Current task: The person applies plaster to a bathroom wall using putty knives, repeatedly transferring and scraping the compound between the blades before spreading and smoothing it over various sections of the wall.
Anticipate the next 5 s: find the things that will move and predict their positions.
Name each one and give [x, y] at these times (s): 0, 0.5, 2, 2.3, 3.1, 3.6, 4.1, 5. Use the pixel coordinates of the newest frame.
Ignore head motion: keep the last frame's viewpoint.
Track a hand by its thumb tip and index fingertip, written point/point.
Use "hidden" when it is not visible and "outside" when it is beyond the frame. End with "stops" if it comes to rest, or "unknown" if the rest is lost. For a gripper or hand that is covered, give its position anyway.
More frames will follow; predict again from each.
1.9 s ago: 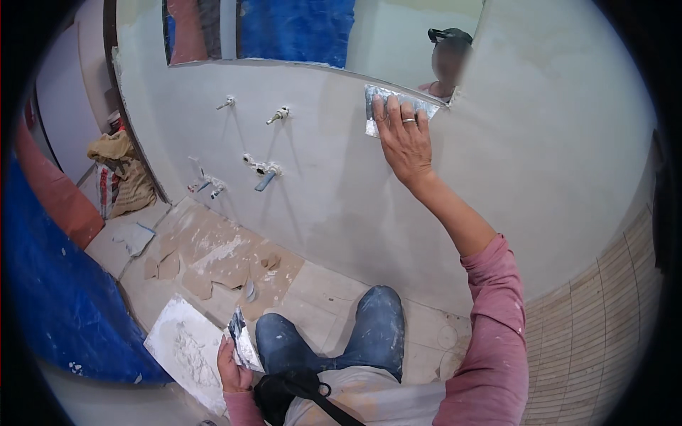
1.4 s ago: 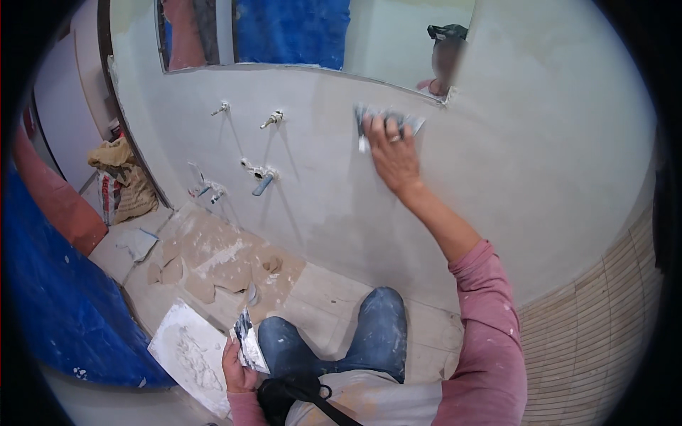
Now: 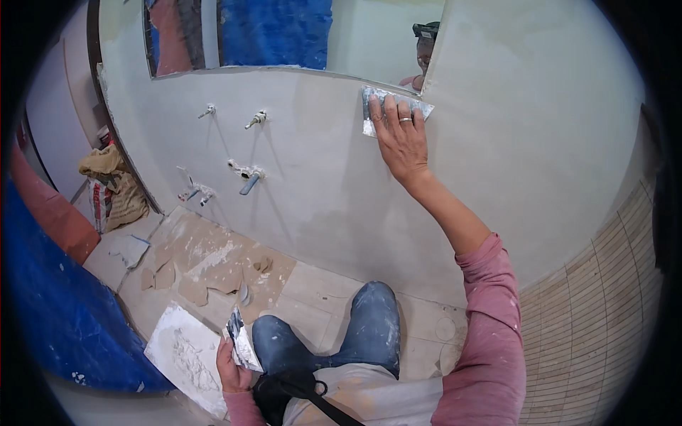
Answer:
wide metal putty blade: [394, 112] [370, 156] [412, 127] [352, 131] [318, 184] [327, 97] [316, 210] [329, 261]
plaster-covered metal putty blade: [242, 342] [242, 341] [244, 341] [243, 339] [241, 340] [243, 340] [230, 342] [259, 290]
left hand: [229, 340]/[232, 325] [229, 339]/[232, 327] [231, 338]/[234, 324] [230, 337]/[234, 323] [224, 337]/[227, 322] [227, 337]/[231, 323] [215, 344]/[218, 330] [239, 292]/[247, 278]
right hand: [385, 125]/[377, 98] [366, 164]/[355, 140] [405, 140]/[395, 117] [348, 146]/[337, 123] [316, 198]/[311, 183] [319, 105]/[317, 84] [313, 220]/[310, 205] [336, 270]/[311, 268]

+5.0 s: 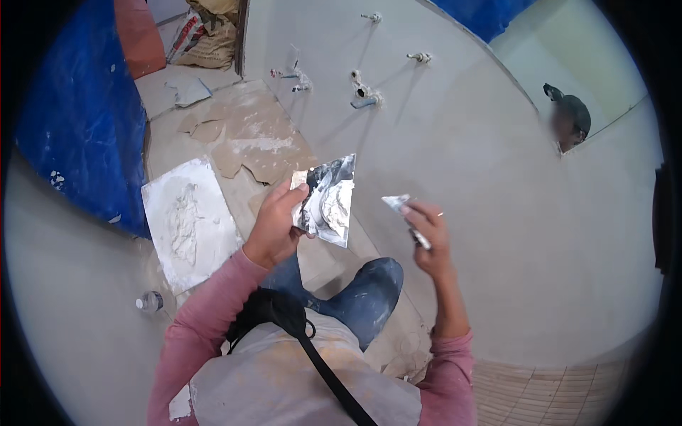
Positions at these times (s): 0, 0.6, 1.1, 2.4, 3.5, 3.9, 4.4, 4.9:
wide metal putty blade: [408, 218] [384, 255] [485, 140] [456, 130] [501, 101] [470, 115] [429, 142] [402, 194]
plaster-covered metal putty blade: [326, 200] [339, 241] [297, 225] [280, 231] [281, 235] [280, 234] [276, 235] [265, 233]
left hand: [306, 189]/[321, 181] [325, 214]/[339, 209] [284, 211]/[297, 200] [267, 218]/[278, 207] [267, 224]/[278, 213] [267, 222]/[279, 211] [261, 224]/[271, 211] [252, 223]/[260, 211]
right hand: [405, 232]/[391, 214] [407, 270]/[366, 267] [491, 163]/[490, 139] [445, 135]/[455, 119] [488, 104]/[498, 87] [459, 121]/[467, 105] [417, 152]/[422, 136] [395, 200]/[398, 191]

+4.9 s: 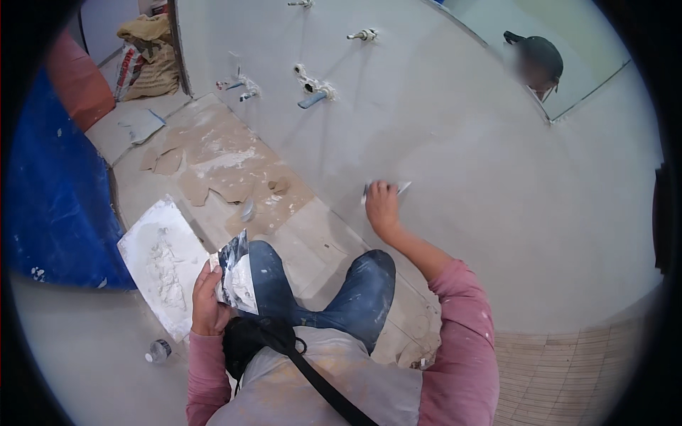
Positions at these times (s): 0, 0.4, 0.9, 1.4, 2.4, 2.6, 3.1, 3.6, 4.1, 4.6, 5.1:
wide metal putty blade: [385, 191] [458, 112] [390, 205] [506, 90] [469, 132] [456, 152] [445, 161] [510, 104] [478, 129] [431, 151] [413, 186]
plaster-covered metal putty blade: [235, 274] [246, 275] [239, 277] [249, 276] [249, 275] [242, 276] [249, 275] [252, 279] [244, 277] [248, 277] [239, 277]
left hand: [219, 267]/[225, 251] [227, 266]/[236, 252] [221, 269]/[227, 253] [232, 266]/[242, 249] [230, 267]/[240, 249] [224, 268]/[232, 250] [230, 266]/[240, 248] [234, 267]/[245, 250] [226, 268]/[236, 250] [229, 268]/[239, 250] [222, 269]/[232, 252]
right hand: [378, 198]/[380, 187] [448, 122]/[454, 99] [378, 213]/[381, 202] [495, 104]/[503, 76] [467, 145]/[472, 120] [456, 164]/[459, 138] [440, 171]/[442, 147] [496, 117]/[506, 89] [472, 141]/[476, 118] [421, 162]/[424, 139] [411, 195]/[412, 179]

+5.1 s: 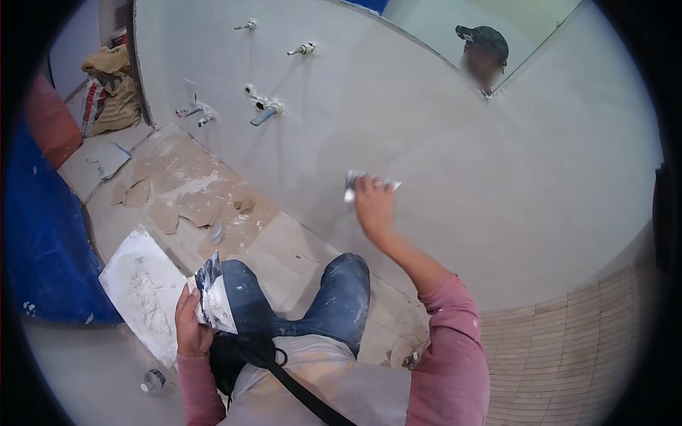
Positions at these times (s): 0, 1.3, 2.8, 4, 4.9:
wide metal putty blade: [369, 187] [342, 272] [337, 256] [393, 162] [365, 201]
plaster-covered metal putty blade: [213, 295] [274, 255] [207, 243] [207, 281] [208, 284]
left hand: [196, 290]/[204, 273] [251, 256]/[258, 248] [187, 249]/[192, 229] [185, 281]/[189, 263] [185, 283]/[188, 261]
right hand: [368, 197]/[366, 181] [331, 287]/[340, 265] [372, 260]/[342, 251] [388, 173]/[388, 154] [362, 214]/[359, 198]

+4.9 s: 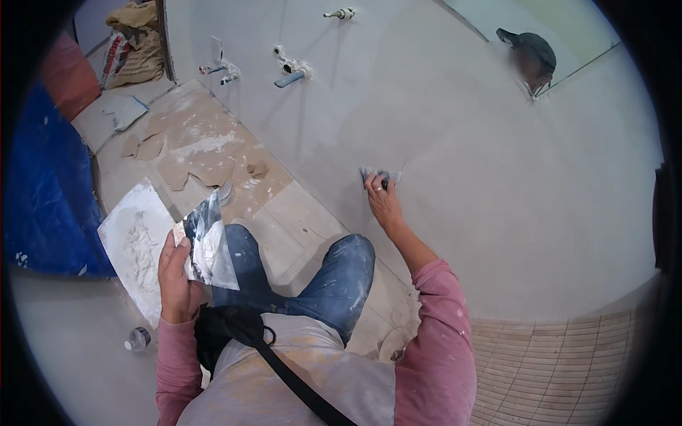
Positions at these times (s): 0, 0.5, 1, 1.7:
wide metal putty blade: [379, 179] [476, 113] [403, 162] [514, 120]
left hand: [183, 241]/[189, 219] [192, 239]/[201, 219] [193, 242]/[200, 220] [196, 239]/[206, 219]
right hand: [374, 192]/[373, 175] [470, 129]/[473, 99] [394, 174]/[396, 154] [502, 134]/[510, 107]

